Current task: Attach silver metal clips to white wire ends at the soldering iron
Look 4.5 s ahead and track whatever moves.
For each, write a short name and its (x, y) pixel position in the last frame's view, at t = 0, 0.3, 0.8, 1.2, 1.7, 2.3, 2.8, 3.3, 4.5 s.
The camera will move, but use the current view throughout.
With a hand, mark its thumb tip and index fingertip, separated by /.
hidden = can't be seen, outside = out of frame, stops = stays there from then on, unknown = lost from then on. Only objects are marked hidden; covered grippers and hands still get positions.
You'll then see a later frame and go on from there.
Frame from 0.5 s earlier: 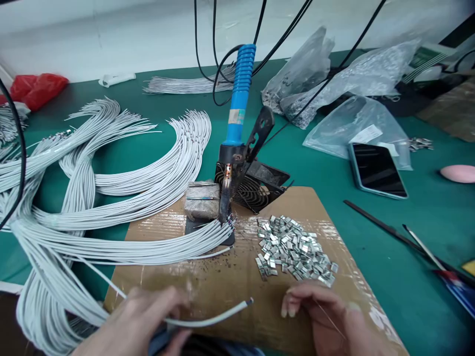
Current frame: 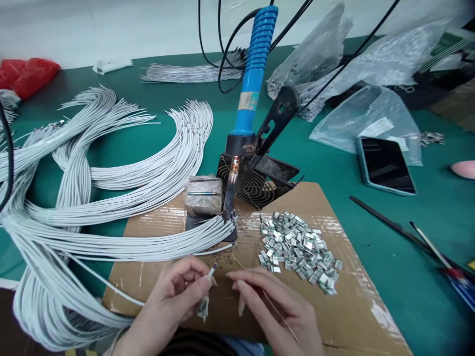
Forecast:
single white wire: (186, 291) (189, 291) (191, 290) (189, 294) (190, 289) (192, 287) (188, 290) (187, 287) (173, 268)
thin solder wire: (288, 303) (260, 296) (284, 300) (267, 314) (265, 313) (264, 310) (263, 313) (247, 304) (334, 298)
left hand: (212, 276)/(208, 288) (218, 284)/(215, 298) (222, 281)/(211, 297) (219, 282)/(204, 294) (227, 279)/(206, 290) (223, 285)/(204, 294) (220, 280)/(204, 299) (213, 271)/(203, 293) (200, 259)/(192, 266)

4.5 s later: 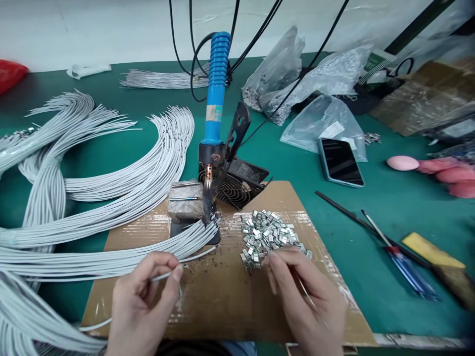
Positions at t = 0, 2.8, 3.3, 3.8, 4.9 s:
single white wire: (156, 279) (179, 266) (180, 254) (180, 239) (180, 238)
thin solder wire: (303, 287) hidden hidden (234, 258) (236, 246)
silver metal clip: hidden (210, 260) (206, 247) (208, 231) (209, 228)
left hand: (182, 266)/(177, 274) (199, 254)/(196, 268) (200, 241)/(197, 257) (211, 215)/(197, 221) (195, 226)/(192, 238)

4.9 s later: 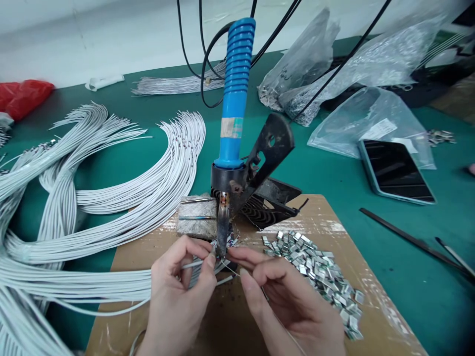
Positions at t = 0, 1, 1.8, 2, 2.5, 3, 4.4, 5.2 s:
thin solder wire: (260, 290) (259, 294) (269, 308) (269, 311) (270, 312) (266, 310) (266, 315) (267, 317)
right hand: (243, 270)/(246, 289) (242, 275)/(250, 289) (243, 271)/(248, 286) (240, 270)/(243, 289) (234, 276)/(243, 272) (238, 275)/(243, 285) stops

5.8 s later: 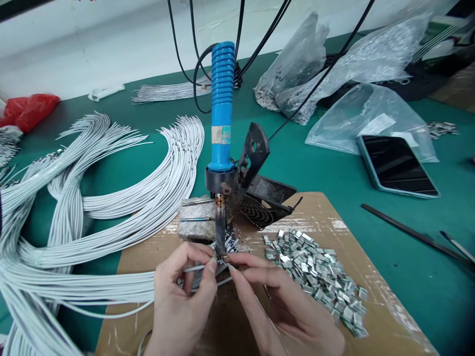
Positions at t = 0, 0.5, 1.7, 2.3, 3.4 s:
single white wire: (191, 269) (191, 269) (192, 270) (191, 270) (191, 281)
thin solder wire: (263, 311) (262, 310) (259, 305) (257, 307) (276, 310)
silver metal clip: (223, 260) (222, 260) (223, 260) (222, 262) (220, 271)
right hand: (238, 276)/(239, 282) (237, 277)/(238, 284) (237, 275)/(236, 281) (236, 274)/(235, 278) (248, 271)/(238, 274)

